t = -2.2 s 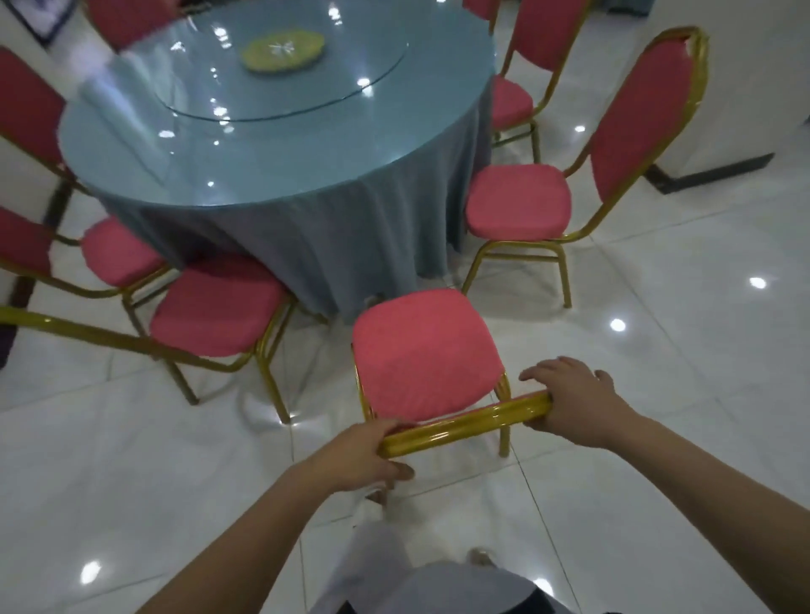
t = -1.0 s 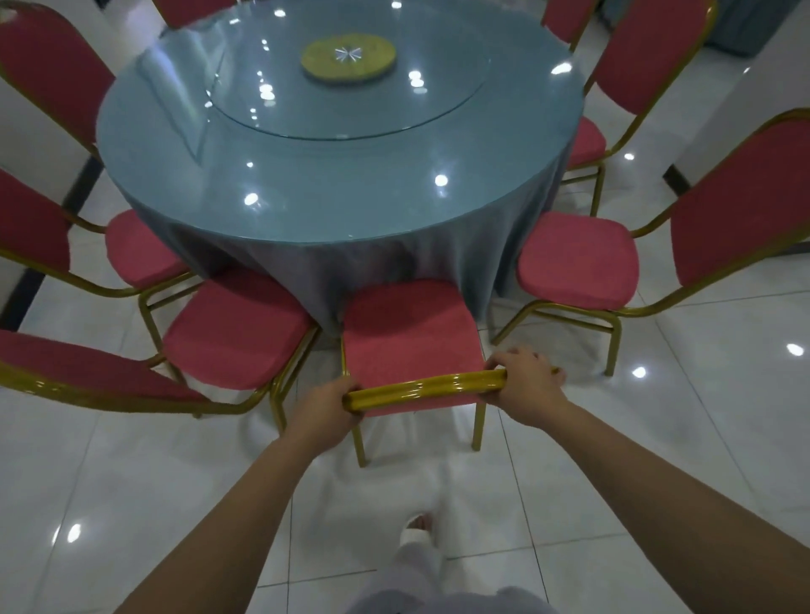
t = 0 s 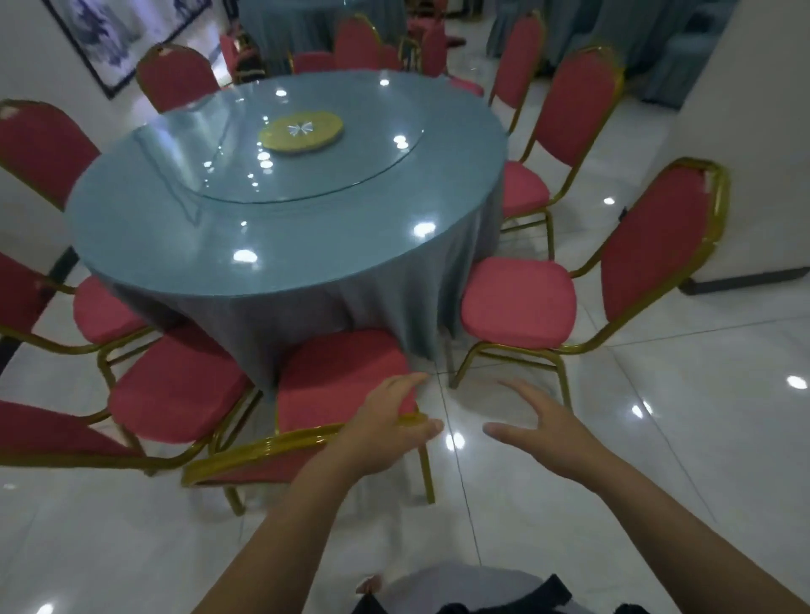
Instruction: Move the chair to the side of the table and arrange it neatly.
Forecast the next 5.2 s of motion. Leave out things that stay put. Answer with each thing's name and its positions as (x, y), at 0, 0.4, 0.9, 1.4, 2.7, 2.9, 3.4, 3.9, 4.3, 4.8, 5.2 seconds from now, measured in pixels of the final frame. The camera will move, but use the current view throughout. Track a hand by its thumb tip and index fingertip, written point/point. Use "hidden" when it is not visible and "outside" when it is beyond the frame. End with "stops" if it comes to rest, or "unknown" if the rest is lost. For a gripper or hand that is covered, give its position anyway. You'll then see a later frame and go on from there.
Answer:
red chair with gold frame: (551, 304) (551, 304) (551, 304) (551, 304) (487, 296) (482, 295) (493, 299) stops
red chair with gold frame: (534, 180) (534, 180) (534, 180) (534, 180) (534, 180) (534, 180) (534, 180) (534, 180) (534, 180) (534, 180) (528, 158)
left hand: (440, 422)/(427, 371) (608, 382)/(603, 335) (716, 268)/(699, 240) (744, 215)/(699, 189) (603, 271)/(599, 257) (599, 272)/(598, 257) (620, 271)/(625, 259) (681, 190)/(639, 181) (713, 153)/(680, 142) (687, 111)/(663, 99) (648, 67)/(619, 62)
right hand: (483, 425)/(498, 374) (709, 387)/(733, 338) (784, 269)/(802, 240) (776, 193)/(778, 167) (642, 225)/(613, 197) (638, 227)/(610, 201) (648, 211)/(650, 207) (696, 176)/(664, 164) (756, 128)/(732, 114) (741, 84)/(730, 71) (699, 52)/(691, 41)

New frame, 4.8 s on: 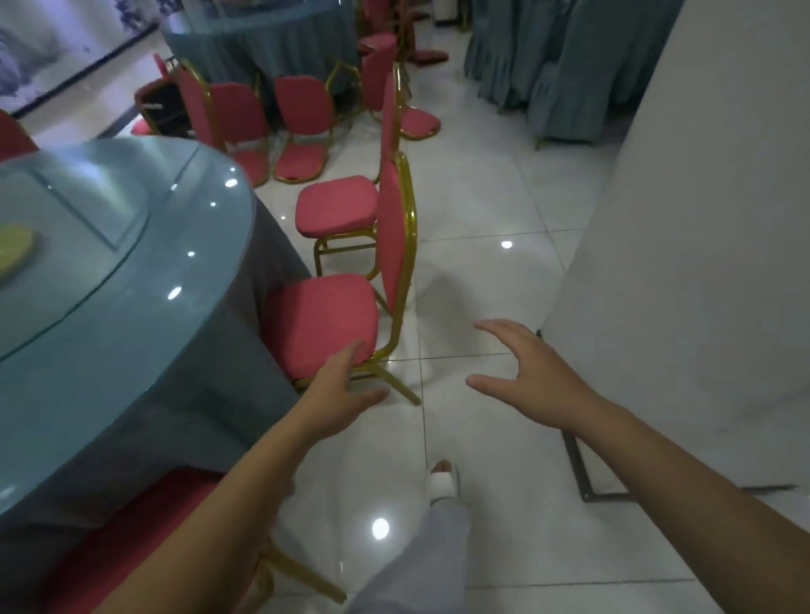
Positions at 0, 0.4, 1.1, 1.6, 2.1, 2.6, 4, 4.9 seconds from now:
red chair with gold frame: (342, 317) (329, 305) (341, 315) (348, 342) (328, 380) (296, 377) (293, 413) (293, 413)
red chair with gold frame: (354, 203) (354, 203) (354, 203) (354, 203) (354, 203) (354, 203) (354, 203) (349, 172)
left hand: (385, 390)/(366, 341) (424, 226)/(393, 204) (415, 229)/(401, 215) (422, 285)/(411, 256) (403, 355)/(395, 326) (350, 355)/(354, 334) (414, 142)/(387, 133) (401, 91)/(378, 87)
right hand: (468, 376)/(474, 320) (479, 231)/(482, 197) (411, 181)/(377, 155) (430, 224)/(420, 218) (413, 272)/(408, 269) (366, 266)/(366, 262) (427, 114)/(418, 101) (399, 75)/(385, 58)

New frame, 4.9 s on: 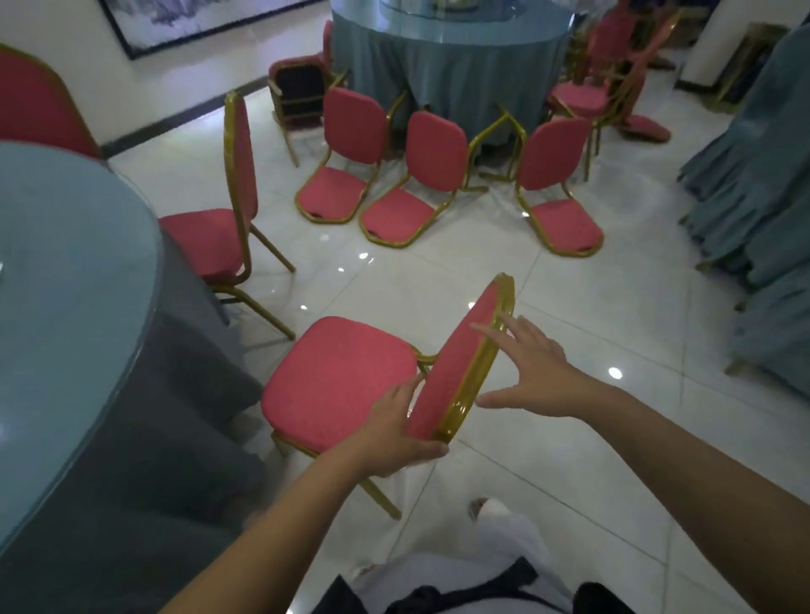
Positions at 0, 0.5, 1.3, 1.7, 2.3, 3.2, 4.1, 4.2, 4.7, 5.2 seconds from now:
red chair with gold frame: (361, 380) (358, 383) (300, 472) (239, 479) (231, 469) (221, 486) stops
red chair with gold frame: (218, 234) (218, 234) (218, 234) (218, 234) (218, 234) (218, 234) (208, 198) (205, 198) (244, 226) (254, 244)
left hand: (453, 448)/(426, 370) (454, 431)/(459, 409) (410, 603)/(438, 563) (299, 600)/(316, 576) (306, 533)/(249, 509) (352, 199)/(319, 189) (244, 143)/(237, 138) (240, 144)/(242, 135) (303, 159)/(293, 156) (329, 155)/(317, 155)
right hand: (473, 401)/(473, 324) (496, 327)/(484, 306) (436, 412)/(422, 413) (346, 395)/(333, 408) (344, 424)/(296, 366) (391, 188)/(379, 170) (273, 94)/(256, 76) (269, 98)/(248, 79) (299, 119)/(298, 122) (309, 112)/(288, 109)

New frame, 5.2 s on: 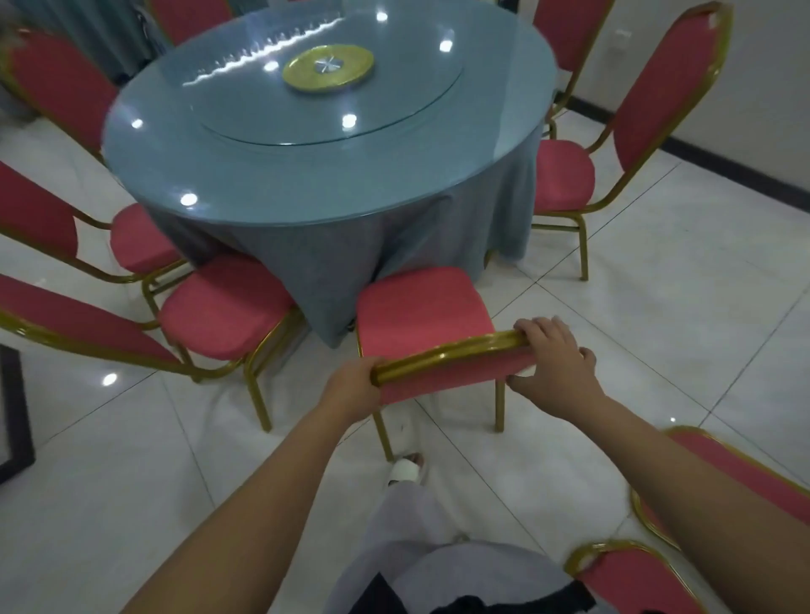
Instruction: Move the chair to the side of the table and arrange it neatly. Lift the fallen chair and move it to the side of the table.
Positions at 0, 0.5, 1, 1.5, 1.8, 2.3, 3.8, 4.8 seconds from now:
red chair with gold frame: (215, 314) (215, 314) (215, 314) (215, 314) (215, 314) (215, 314) (151, 289) (109, 305)
red chair with gold frame: (428, 324) (435, 304) stops
left hand: (374, 392)/(393, 375) (407, 345)/(424, 346) (391, 378)/(380, 337) (181, 427)/(168, 387) outside outside outside/(4, 282) (165, 474)/(212, 451)
right hand: (505, 372)/(514, 332) (488, 313)/(504, 281) (464, 345)/(473, 305) (222, 406)/(227, 360) (41, 407)/(60, 358) outside (12, 327)/(57, 290) (124, 587)/outside

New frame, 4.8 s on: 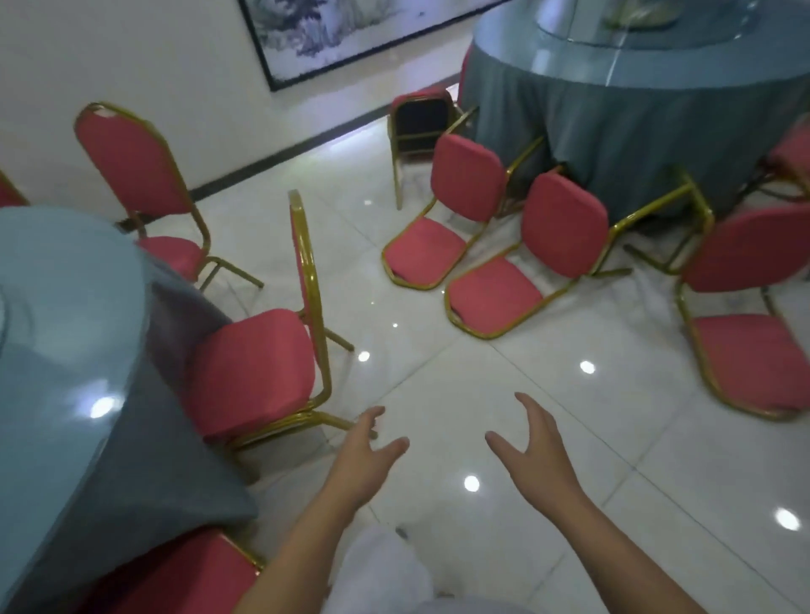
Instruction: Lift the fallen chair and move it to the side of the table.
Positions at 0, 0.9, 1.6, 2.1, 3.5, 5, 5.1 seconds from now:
left hand: (406, 438)/(387, 408) (416, 192)/(411, 187) (395, 121)/(389, 120) (338, 79)/(339, 78) (337, 93)/(347, 96) (406, 233)/(404, 228) (404, 232)/(403, 227)
right hand: (488, 432)/(514, 393) (481, 196)/(497, 191) (446, 110)/(456, 108) (374, 76)/(386, 74) (334, 100)/(351, 106) (436, 253)/(452, 269) (432, 252)/(450, 269)

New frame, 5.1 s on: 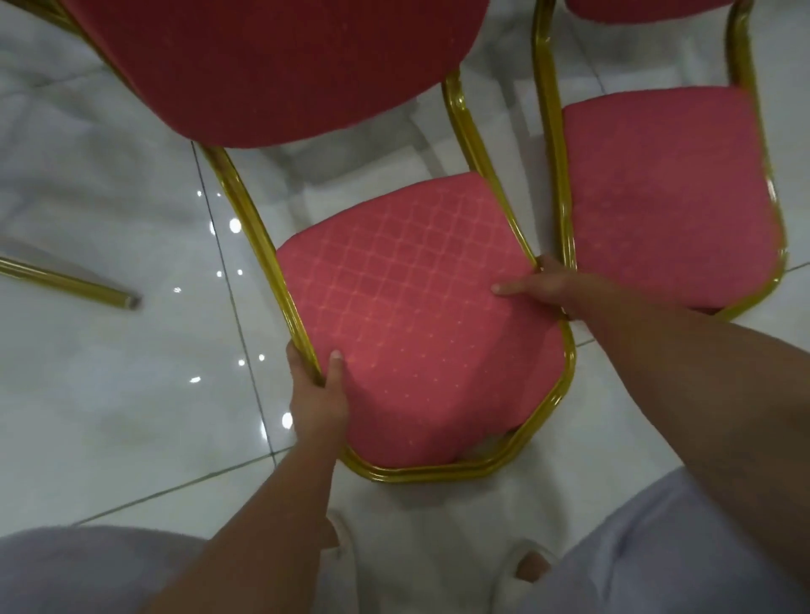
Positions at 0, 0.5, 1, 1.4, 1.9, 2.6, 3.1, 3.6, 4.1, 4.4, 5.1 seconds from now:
red chair with gold frame: (373, 215) hidden hidden hidden (403, 140) (403, 140) (403, 140) (403, 140) (403, 140) hidden hidden

